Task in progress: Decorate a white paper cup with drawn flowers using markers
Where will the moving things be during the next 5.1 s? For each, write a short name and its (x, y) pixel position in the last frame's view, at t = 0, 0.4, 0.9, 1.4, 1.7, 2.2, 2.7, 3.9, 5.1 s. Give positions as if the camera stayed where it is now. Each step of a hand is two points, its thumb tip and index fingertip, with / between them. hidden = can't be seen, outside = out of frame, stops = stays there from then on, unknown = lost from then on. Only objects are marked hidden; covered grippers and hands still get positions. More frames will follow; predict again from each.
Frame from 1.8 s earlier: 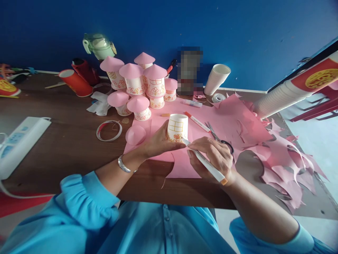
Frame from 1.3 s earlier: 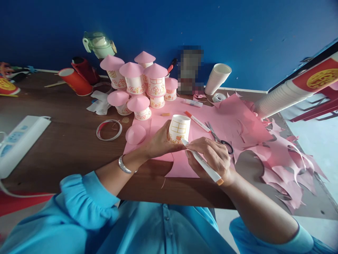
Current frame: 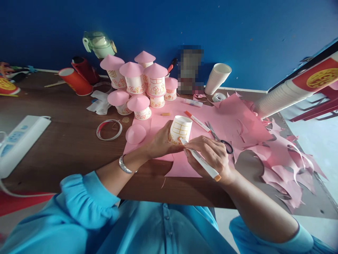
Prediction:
white paper cup with drawn flowers: (180, 130) (180, 130) (177, 127) (176, 122) (178, 120) (175, 123) (175, 123) (172, 120) (175, 122)
white marker with orange end: (202, 161) (205, 164) (209, 164) (213, 153) (210, 151) (207, 162) (211, 162) (210, 160) (215, 162)
left hand: (192, 149)/(180, 130) (192, 147)/(181, 127) (188, 144)/(178, 127) (184, 139)/(179, 117) (182, 135)/(183, 119) (182, 139)/(181, 122) (178, 136)/(183, 125) (171, 130)/(178, 118) (179, 141)/(181, 131)
right hand: (190, 148)/(184, 148) (190, 149)/(187, 151) (194, 148)/(192, 149) (199, 143)/(198, 135) (197, 142)/(195, 132) (190, 153)/(187, 144) (195, 148)/(195, 145) (195, 148)/(193, 142) (196, 148)/(197, 139)

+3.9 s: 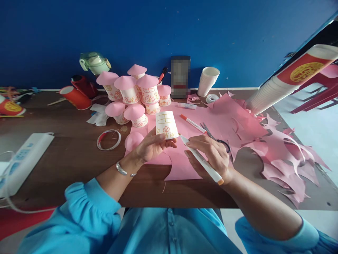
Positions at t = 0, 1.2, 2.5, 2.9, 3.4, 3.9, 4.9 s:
white paper cup with drawn flowers: (166, 125) (170, 127) (172, 131) stops
left hand: (166, 135)/(173, 123) (175, 145)/(176, 135) (182, 148)/(179, 129) (182, 148)/(180, 129) (180, 148)/(179, 127) (175, 145)/(178, 124) (175, 147)/(177, 123)
right hand: (188, 150)/(185, 145) (189, 150)/(188, 142) (187, 152)/(184, 153) (186, 152)/(183, 153) (188, 152)/(184, 150) (190, 153)/(189, 143) (186, 149)/(187, 150)

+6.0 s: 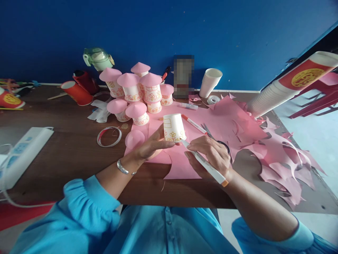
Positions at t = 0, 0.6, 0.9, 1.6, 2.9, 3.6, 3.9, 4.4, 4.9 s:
white marker with orange end: (206, 164) (204, 164) (202, 163) (205, 158) (197, 127) (192, 128) (191, 127) (187, 131) (187, 134)
left hand: (176, 144)/(181, 123) (177, 147)/(180, 123) (177, 148)/(180, 125) (178, 143)/(179, 122) (176, 142)/(169, 115) (175, 137)/(170, 118) (174, 136)/(172, 120) (161, 122)/(166, 116) (160, 119)/(159, 115)
right hand: (188, 150)/(188, 151) (187, 151)/(186, 151) (185, 151)/(184, 151) (191, 148)/(188, 141) (200, 137)/(191, 115) (197, 133)/(184, 119) (195, 134)/(183, 120) (189, 134)/(180, 124) (188, 137)/(179, 126)

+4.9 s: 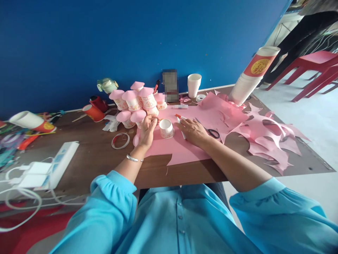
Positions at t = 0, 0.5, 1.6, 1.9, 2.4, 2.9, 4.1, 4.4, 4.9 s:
white paper cup with drawn flowers: (166, 128) (166, 128) (166, 128) (166, 128) (166, 128) (166, 128) (166, 128) (166, 128) (174, 133)
white marker with orange end: (182, 130) (194, 122) (201, 116) (189, 114) (181, 115) (177, 116) (178, 122) stops
orange marker cap: hidden hidden hidden hidden (160, 118) (162, 117) (173, 116) stops
left hand: (156, 119)/(156, 117) (158, 121)/(156, 119) (150, 135)/(151, 132) (153, 127)/(159, 122) (162, 120)/(162, 119) (164, 119)/(165, 117) (145, 124)/(151, 123) (155, 140)/(152, 127) (177, 141)/(175, 125)
right hand: (184, 131)/(175, 124) (193, 123)/(187, 115) (197, 120)/(193, 114) (181, 111)/(178, 107) (177, 113)/(178, 115) (175, 114)/(174, 116) (183, 124)/(172, 117) (183, 123)/(174, 117) (190, 114)/(185, 112)

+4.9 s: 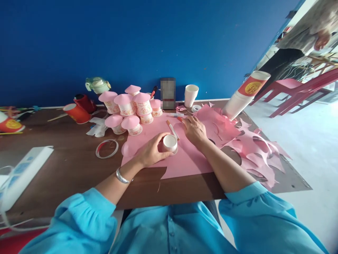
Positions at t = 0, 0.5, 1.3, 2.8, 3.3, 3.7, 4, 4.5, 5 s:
clear glue tube with blue label: (176, 115) (176, 115) hidden (184, 112) (190, 116) (175, 130) (174, 146) (175, 150) (177, 150)
left hand: (173, 153)/(171, 134) (157, 132)/(161, 130) (163, 137)/(164, 136) (154, 131)/(154, 133) (156, 135)/(158, 127) (174, 138)/(171, 127) (175, 145)/(174, 143) (178, 148)/(176, 145) (180, 148)/(179, 144)
right hand: (186, 124)/(182, 121) (175, 117)/(175, 112) (178, 106)/(172, 96) (181, 115)/(178, 111) (198, 112)/(193, 117) (186, 128)/(178, 130) (182, 148)/(180, 149) (186, 148)/(178, 155) (189, 143)/(183, 167)

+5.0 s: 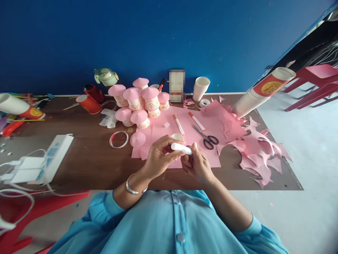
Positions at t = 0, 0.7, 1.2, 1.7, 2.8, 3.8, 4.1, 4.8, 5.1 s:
white paper cup with drawn flowers: (177, 138) (177, 138) (176, 142) (176, 146) (176, 147) (173, 145) stops
clear glue tube with blue label: (182, 149) (184, 146) (206, 139) (193, 141) (192, 145) (191, 152) (192, 154) (187, 157) (187, 158)
left hand: (186, 152)/(184, 146) (184, 156)/(184, 140) (179, 151)/(174, 130) (177, 150)/(178, 139) (177, 148)/(177, 140) (176, 147)/(173, 136) (174, 146)/(172, 135) stops
right hand: (194, 144)/(187, 163) (192, 149)/(188, 146) (207, 138)/(206, 135) (188, 142)/(189, 140) (186, 145)/(188, 142) (185, 152)/(188, 147) (184, 152)/(188, 148) (181, 156)/(183, 152) (180, 158)/(183, 153)

